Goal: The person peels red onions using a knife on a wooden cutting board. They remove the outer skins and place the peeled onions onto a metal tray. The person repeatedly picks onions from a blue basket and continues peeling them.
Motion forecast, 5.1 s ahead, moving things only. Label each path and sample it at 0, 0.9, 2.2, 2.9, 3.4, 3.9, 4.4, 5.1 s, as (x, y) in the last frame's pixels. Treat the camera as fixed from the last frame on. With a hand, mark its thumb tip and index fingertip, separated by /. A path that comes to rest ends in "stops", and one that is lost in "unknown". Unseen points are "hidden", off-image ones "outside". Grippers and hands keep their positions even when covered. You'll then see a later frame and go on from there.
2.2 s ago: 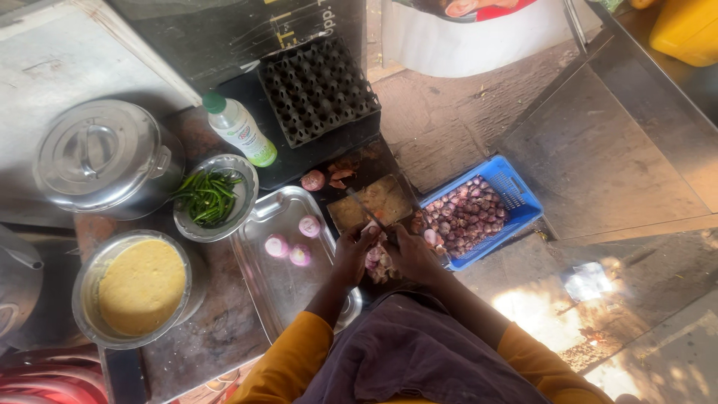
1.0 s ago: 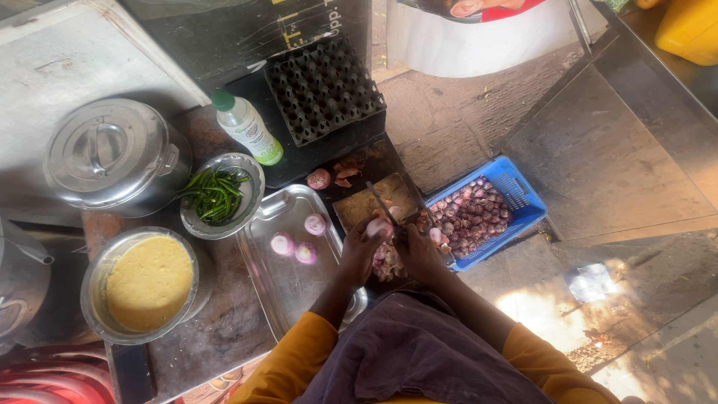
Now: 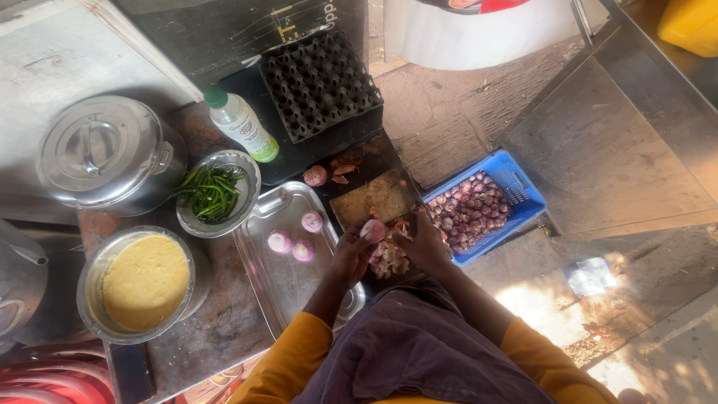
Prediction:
kitchen knife: (417, 204) (380, 225) (395, 197) (382, 202) (398, 191) (399, 207) (400, 199) (398, 205)
peeled red onion: (374, 231) (372, 230) (371, 213) (367, 215) (375, 224) (383, 228) (374, 231) (377, 233)
left hand: (371, 233)/(372, 218) (370, 230)/(377, 217) (383, 225)/(369, 200) (383, 227)/(363, 205) (384, 234)/(383, 209) (384, 237)/(382, 216) (386, 241)/(375, 210) (385, 246)/(375, 220)
right hand: (395, 235)/(405, 222) (393, 247)/(399, 246) (401, 227)/(405, 228) (391, 228)/(394, 229) (392, 224)/(391, 216) (397, 232)/(400, 222) (392, 236)/(393, 226) (391, 237)/(390, 227)

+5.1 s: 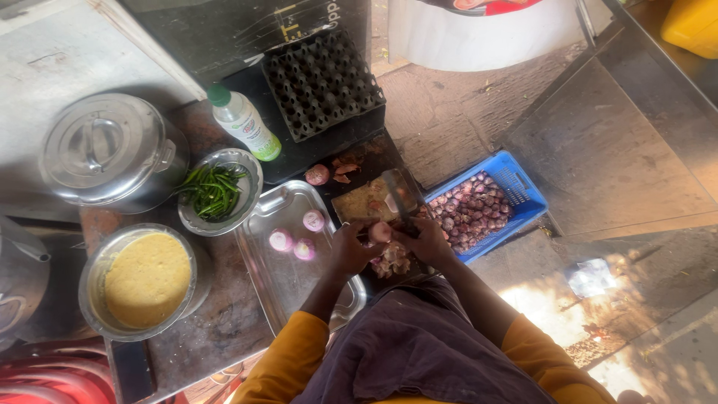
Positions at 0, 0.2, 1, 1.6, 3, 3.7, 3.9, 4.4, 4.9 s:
kitchen knife: (399, 204) (389, 208) (391, 222) (403, 217) (383, 222) (403, 218) (405, 221) (403, 218) (395, 219)
peeled red onion: (379, 232) (378, 237) (259, 227) stops
red onion: (317, 174) (317, 174) (316, 174) (358, 196) (372, 213) (371, 214) (371, 216) (370, 217) (375, 226)
left hand: (387, 246)/(376, 220) (385, 253)/(377, 225) (318, 184)/(309, 164) (373, 205)/(359, 191) (374, 218)/(367, 195) (381, 230)/(369, 200) (380, 233)/(370, 204) (380, 232)/(363, 204) (382, 243)/(367, 215)
right hand: (392, 236)/(391, 227) (388, 239)/(390, 230) (396, 246)/(394, 248) (409, 246)/(410, 234) (395, 241)/(397, 226) (404, 233)/(410, 226) (405, 235)/(411, 228) (405, 236)/(411, 230) (403, 241)/(410, 237)

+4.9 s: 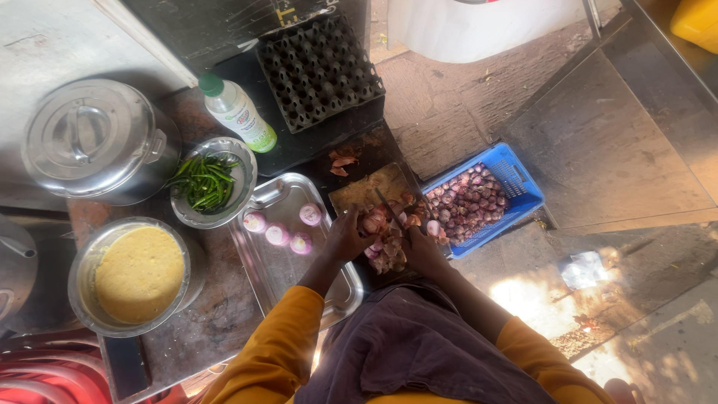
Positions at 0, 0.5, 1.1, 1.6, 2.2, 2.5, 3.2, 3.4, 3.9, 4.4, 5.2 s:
kitchen knife: (393, 213) (390, 194) (375, 210) (373, 211) (374, 216) (379, 223) (373, 215) (373, 215) (378, 227) (381, 225) (382, 219)
left hand: (380, 237)/(364, 209) (375, 231)/(361, 201) (367, 224)/(358, 205) (367, 225)/(359, 209) (374, 233)/(367, 213) (370, 235)/(362, 214) (371, 234)/(364, 218) (371, 235)/(366, 218) (373, 228)/(362, 212) (379, 235)/(365, 203) (363, 220)/(357, 207)
right hand: (401, 236)/(407, 231) (398, 208)/(407, 195) (386, 235)/(393, 234) (382, 237)/(391, 230) (384, 235)/(384, 232) (392, 235)/(400, 227) (382, 239)/(392, 237) (375, 240)/(374, 242) (390, 241)/(396, 226) (387, 245)/(398, 230) (383, 239)/(392, 234)

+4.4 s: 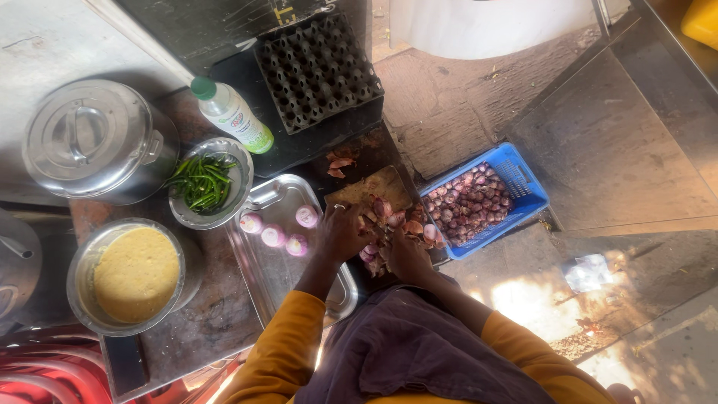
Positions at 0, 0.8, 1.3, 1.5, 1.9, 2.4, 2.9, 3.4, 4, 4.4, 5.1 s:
kitchen knife: (378, 227) (380, 221) (372, 200) (376, 204) (375, 209) (366, 202) (370, 196) (375, 196) (374, 200) (359, 207) (362, 213)
left hand: (375, 237)/(362, 205) (360, 222)/(355, 208) (367, 210)/(357, 204) (371, 212)/(367, 204) (363, 216)/(354, 199) (368, 223)/(356, 206) (373, 222)/(360, 203) (366, 218)/(354, 203) (365, 216)/(364, 200) (365, 214)/(348, 209) (361, 229)/(349, 212)
right hand: (383, 248)/(396, 232) (381, 241)/(389, 236) (380, 229)/(390, 229) (378, 230)/(387, 229) (374, 226)/(386, 227) (376, 230)/(385, 226) (373, 219)/(384, 212) (377, 218)/(390, 215) (379, 228)/(387, 230) (369, 235)/(378, 232) (372, 235)/(378, 232)

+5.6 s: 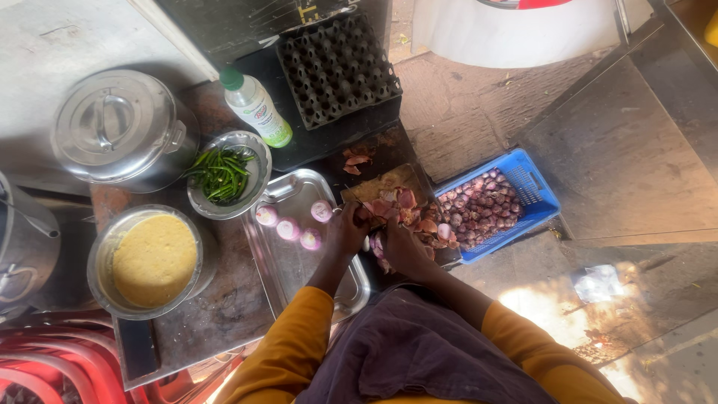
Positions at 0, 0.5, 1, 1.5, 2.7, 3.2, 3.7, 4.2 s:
kitchen knife: (376, 221) (377, 205) (374, 203) (374, 207) (389, 209) (381, 206) (393, 220) (428, 205)
red onion: (363, 214) (365, 212) (366, 211) (362, 208) (376, 215) (371, 213) (363, 209) (288, 191)
left hand: (370, 220)/(361, 209) (373, 223)/(360, 209) (371, 221)/(359, 205) (366, 218)/(357, 198) (376, 211)/(370, 195) (374, 214)/(373, 201) (371, 214)/(366, 200) (324, 205)/(315, 184)
right hand: (382, 231)/(390, 227) (385, 228)/(394, 221) (383, 230)/(393, 220) (379, 233)/(391, 232) (394, 236)/(405, 233) (380, 231)/(390, 227) (395, 249)/(403, 238) (428, 213)/(439, 211)

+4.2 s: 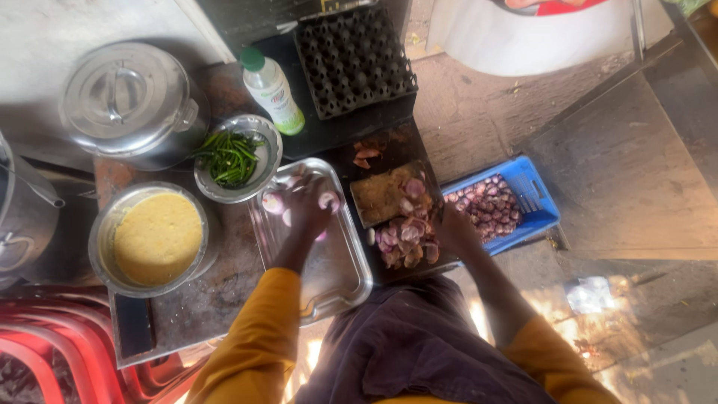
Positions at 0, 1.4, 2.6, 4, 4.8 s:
kitchen knife: (434, 204) hidden (553, 229) (521, 236) (546, 223)
red onion: (296, 180) (320, 181) (320, 181) hidden hidden
pile of onion skins: (407, 233) (411, 237) (383, 258) hidden hidden
left hand: (330, 197)/(323, 175) (386, 246)/(386, 223) (514, 241)/(503, 227) (468, 260)/(441, 248) (508, 223)/(520, 220)
right hand: (434, 212)/(444, 211) (425, 244)/(434, 232) (547, 247)/(549, 250) (515, 257)/(512, 258) (526, 247)/(522, 234)

